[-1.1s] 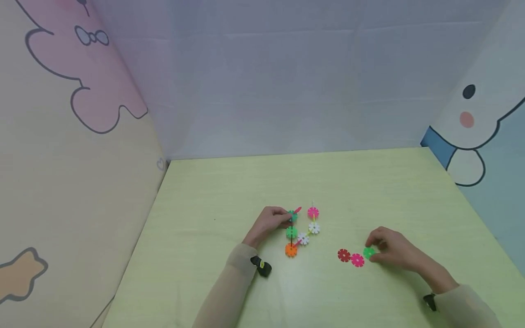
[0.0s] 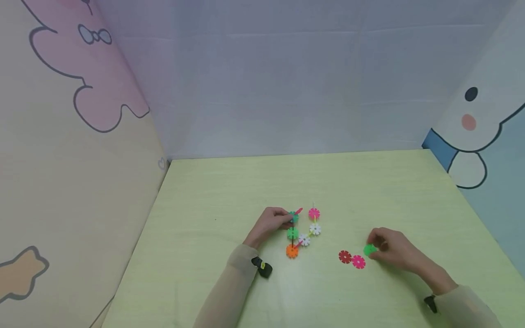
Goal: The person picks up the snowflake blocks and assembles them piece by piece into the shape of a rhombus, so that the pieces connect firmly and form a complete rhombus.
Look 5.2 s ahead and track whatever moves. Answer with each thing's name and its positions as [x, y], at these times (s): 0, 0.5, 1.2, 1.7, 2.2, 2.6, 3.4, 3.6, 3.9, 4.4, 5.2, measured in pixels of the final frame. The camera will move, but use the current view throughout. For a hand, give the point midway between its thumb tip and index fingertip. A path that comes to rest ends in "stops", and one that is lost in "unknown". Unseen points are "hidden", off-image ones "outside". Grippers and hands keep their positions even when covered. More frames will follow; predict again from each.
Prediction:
light green snowflake block: [371, 251] [354, 229] [313, 202] [306, 205] [305, 206] stops
right hand: [367, 250] [353, 226] [312, 199] [305, 201] [303, 202] stops

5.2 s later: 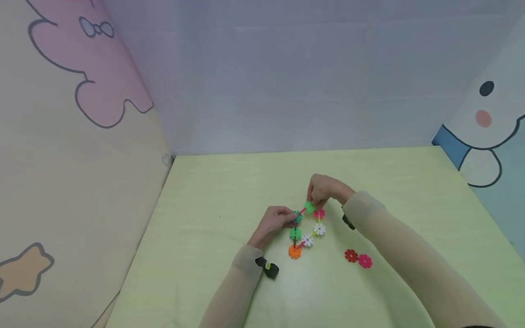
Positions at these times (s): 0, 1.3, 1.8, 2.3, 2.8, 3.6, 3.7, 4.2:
left hand: [296, 217] [295, 216] [296, 216] [296, 217] [296, 217] [297, 217] [298, 217] [304, 209]

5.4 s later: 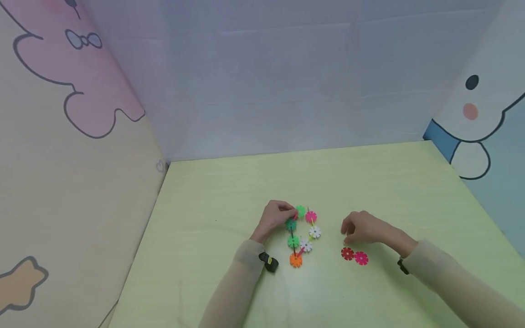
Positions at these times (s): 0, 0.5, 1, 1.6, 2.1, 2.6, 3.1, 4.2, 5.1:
red snowflake block: [347, 253] [346, 253] [346, 250] [344, 244] [319, 206] [301, 201] [299, 204] stops
right hand: [342, 239] [345, 252] [345, 251] [342, 242] [320, 206] [302, 199] [299, 203] [297, 206] [298, 208]

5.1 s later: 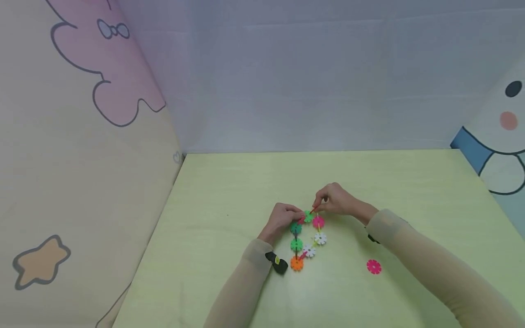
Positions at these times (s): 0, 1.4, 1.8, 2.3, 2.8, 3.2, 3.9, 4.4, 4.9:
pink snowflake block: [374, 267] [374, 267] [374, 267] [374, 267] [374, 266] [372, 254] [336, 210] [322, 200] [316, 202]
right hand: [313, 210] [310, 208] [326, 206] [363, 252] [371, 264] [370, 253] [335, 207] [320, 198] [314, 199]

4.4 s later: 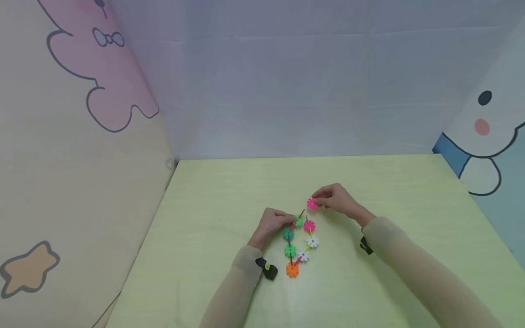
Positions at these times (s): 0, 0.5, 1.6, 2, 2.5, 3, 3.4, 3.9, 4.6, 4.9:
pink snowflake block: [313, 203] [307, 205] [304, 208] stops
left hand: [294, 220] [293, 220] [294, 219] [300, 207] stops
right hand: [311, 201] [305, 202] [303, 204] [301, 203] [309, 212] [308, 224] [308, 225] [308, 224] stops

